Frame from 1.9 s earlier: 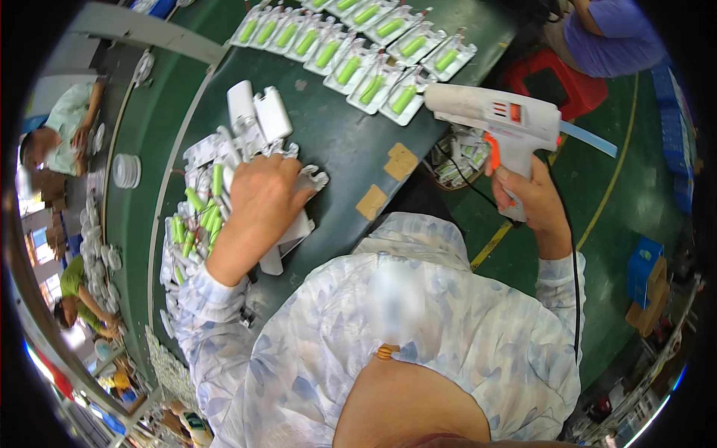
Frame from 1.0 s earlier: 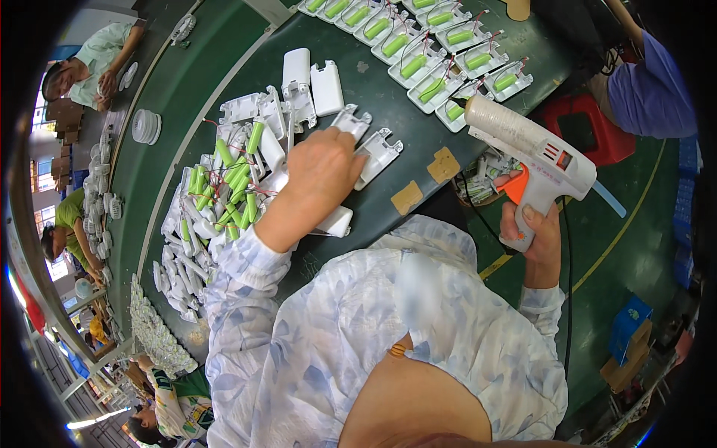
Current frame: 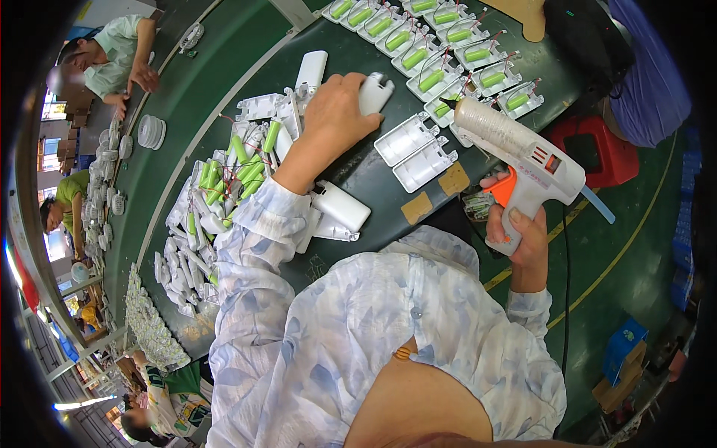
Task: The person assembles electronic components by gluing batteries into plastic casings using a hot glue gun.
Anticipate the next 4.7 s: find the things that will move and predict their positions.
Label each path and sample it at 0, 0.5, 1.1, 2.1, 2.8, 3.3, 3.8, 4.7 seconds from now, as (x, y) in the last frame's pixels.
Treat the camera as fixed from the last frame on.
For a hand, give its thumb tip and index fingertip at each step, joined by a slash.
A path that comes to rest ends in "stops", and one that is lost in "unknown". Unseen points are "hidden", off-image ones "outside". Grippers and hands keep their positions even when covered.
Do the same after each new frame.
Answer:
white hot glue gun: (530, 159) (526, 155) (525, 154) (521, 153) (517, 150) (488, 85) (464, 58) (464, 65)
white plastic casing: (374, 94) (386, 118) stops
white plastic casing: (311, 72) (318, 65) (357, 93) (355, 94) (369, 100) stops
white plastic casing: hidden hidden hidden (324, 73) (352, 81) (347, 85) stops
white plastic casing: hidden hidden hidden hidden hidden (305, 133) (315, 123) (324, 67)
white plastic casing: hidden hidden hidden hidden hidden (288, 114) (304, 86) (328, 49)
left hand: (372, 109)/(359, 79) (322, 77)/(306, 68) (349, 92)/(361, 89) (305, 68)/(312, 66) (351, 95)/(351, 83) (276, 98)/(276, 92) (324, 136)/(310, 105) (336, 67)/(333, 40)
right hand: (514, 212)/(501, 173) (511, 211)/(497, 171) (509, 207)/(497, 170) (506, 206)/(491, 169) (502, 207)/(487, 166) (489, 158)/(465, 113) (467, 122)/(447, 88) (470, 123)/(445, 94)

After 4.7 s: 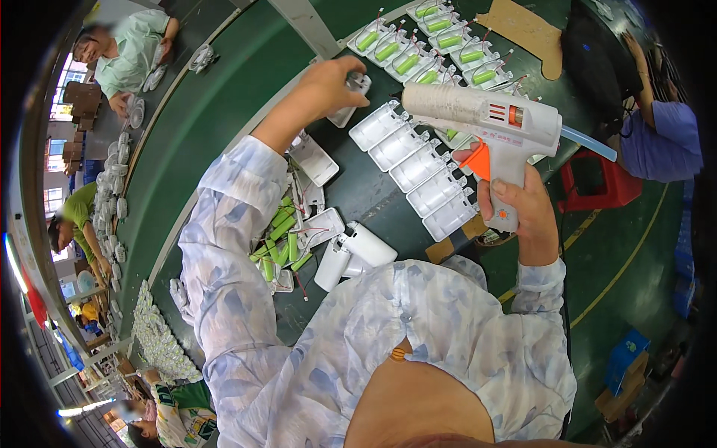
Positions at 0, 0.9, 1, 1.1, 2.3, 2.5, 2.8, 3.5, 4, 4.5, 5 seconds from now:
white hot glue gun: (496, 122) (498, 120) (497, 120) (499, 119) (495, 102) (496, 92) (497, 93) (442, 60) (421, 18) (379, 28) (373, 57)
white plastic casing: (350, 101) (362, 86) (361, 88) (367, 92) (361, 111) stops
white plastic casing: (354, 83) (338, 68) (340, 68) (348, 75) (344, 97) stops
white plastic casing: (315, 159) (315, 159) (315, 159) (315, 159) (322, 133) (327, 84) (333, 77) (325, 82) stops
green battery with wires: hidden hidden hidden hidden hidden (306, 168) (306, 168) (311, 165) (286, 143) (293, 105) (295, 99)
left hand: (363, 103)/(359, 72) (340, 83)/(326, 68) (341, 83)/(326, 68) (352, 87)/(337, 71) (318, 156)/(323, 146) (297, 106)/(301, 100) (309, 99)/(313, 95) (292, 146)/(299, 138) (266, 132)/(266, 130) (284, 110)/(280, 106) (294, 96)/(293, 94)
right hand: (498, 183)/(475, 147) (497, 179)/(476, 142) (497, 179)/(476, 143) (498, 180)/(476, 145) (497, 162)/(474, 127) (497, 155)/(474, 120) (498, 156)/(476, 121) (461, 124)/(432, 96) (456, 81)/(419, 66) (402, 71)/(399, 71) (388, 99)/(386, 99)

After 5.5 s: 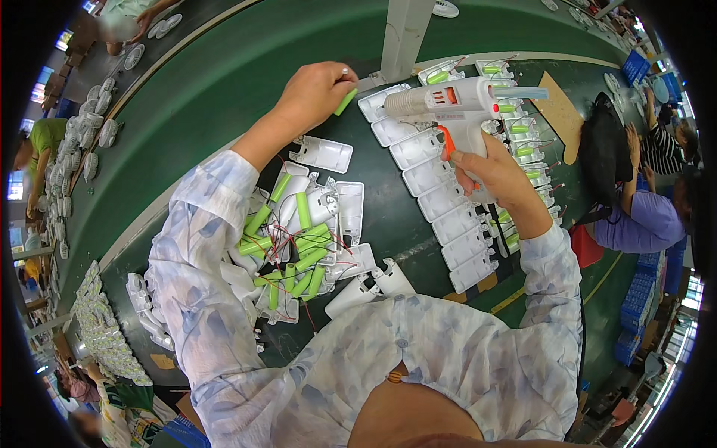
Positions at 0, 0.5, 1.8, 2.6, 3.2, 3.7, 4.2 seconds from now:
white hot glue gun: (450, 108) (465, 115) (468, 111) (487, 128) (488, 129) (469, 139) (476, 138)
green battery with wires: (345, 102) (387, 102) (381, 105) stops
green battery with wires: (303, 209) (303, 209) (300, 212) (325, 172) (347, 141) (370, 130) (391, 122)
green battery with wires: hidden hidden hidden (413, 228) (387, 230) stops
left hand: (351, 84)/(349, 81) (390, 91)/(390, 90) (279, 210)/(289, 198) (345, 189)/(369, 179) (349, 146)/(363, 126) (363, 114)/(361, 103) (396, 107)/(392, 104)
right hand: (453, 155)/(445, 153) (467, 163)/(453, 153) (470, 158)/(458, 154) (488, 180)/(467, 162) (488, 181)/(468, 167) (471, 187)/(459, 180) (475, 186)/(462, 182)

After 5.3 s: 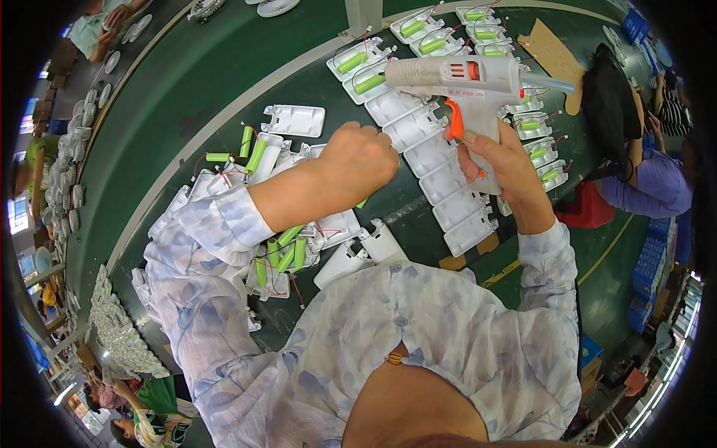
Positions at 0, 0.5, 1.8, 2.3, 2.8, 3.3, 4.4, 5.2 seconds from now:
white hot glue gun: (464, 82) (473, 93) (489, 125) (485, 117) (496, 131) (484, 116) (499, 153) (504, 155)
green battery with wires: hidden (361, 148) (398, 101) (376, 109) (384, 109) (390, 106) stops
green battery with wires: (362, 202) (362, 202) (362, 202) (362, 202) (362, 202) (362, 202) (380, 165) (401, 145)
left hand: (370, 169)/(377, 162) (356, 156)/(358, 145) (396, 97)/(396, 89) (369, 147)/(371, 129) (368, 132)/(364, 99) (376, 148)/(365, 133) (370, 160)/(380, 140) (379, 153)/(376, 143)
right hand: (466, 134)/(453, 131) (476, 143)/(460, 138) (489, 177)/(470, 165) (484, 168)/(466, 159) (494, 181)/(474, 172) (481, 169)/(467, 163) (499, 204)/(483, 194) (502, 207)/(481, 187)

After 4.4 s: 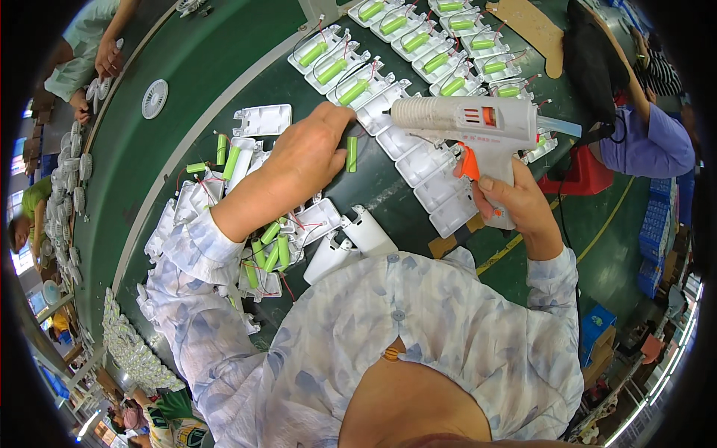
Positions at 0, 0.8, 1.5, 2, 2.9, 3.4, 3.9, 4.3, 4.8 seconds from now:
white hot glue gun: (475, 124) (482, 126) (487, 135) (479, 122) (505, 147) (488, 163) (499, 163) (499, 164) (498, 152)
green battery with wires: (352, 153) (371, 130) (387, 111) stops
green battery with wires: hidden hidden hidden hidden (343, 178) (338, 171) (393, 140) (399, 138) (407, 136)
left hand: (343, 149)/(350, 128) (352, 142)/(348, 131) (390, 99)/(394, 95) (277, 178)/(275, 158) (329, 159)/(330, 157) (345, 153)/(339, 147) (399, 119)/(393, 115) (408, 118)/(408, 111) (292, 171)/(277, 168)
right hand: (481, 178)/(464, 169) (485, 182)/(462, 163) (489, 187)/(470, 170) (477, 174)/(459, 165) (501, 200)/(481, 171) (488, 213)/(474, 199) (493, 213)/(478, 198) (493, 215)/(477, 195) (492, 202)/(477, 183)

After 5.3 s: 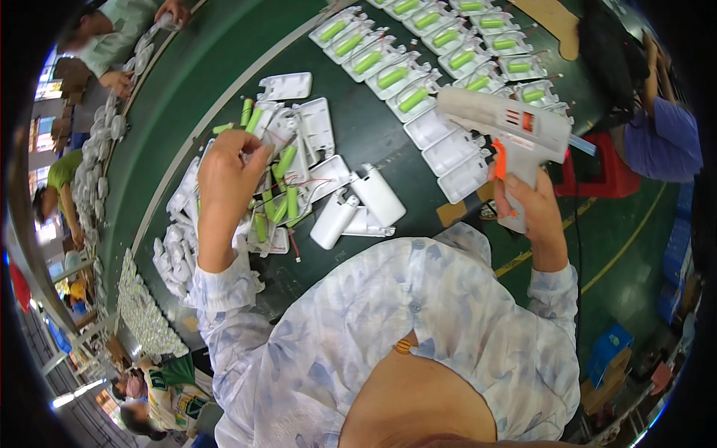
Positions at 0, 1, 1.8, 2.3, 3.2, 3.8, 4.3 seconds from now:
white hot glue gun: (514, 125) (514, 156) (518, 163) (518, 150) (528, 167) (522, 190) (529, 188)
green battery with wires: hidden hidden hidden hidden hidden (314, 172) (391, 162)
left hand: (268, 152)/(254, 148) (378, 129)/(377, 121) (428, 117)/(439, 109) (352, 119)/(352, 109) (305, 193)/(302, 183) (293, 171)/(291, 172) (385, 154)/(384, 141)
right hand: (506, 178)/(493, 169) (510, 210)/(500, 201) (515, 214)/(500, 192) (511, 202)/(496, 186) (523, 219)/(509, 187) (518, 240)/(507, 227) (523, 238)/(508, 218)

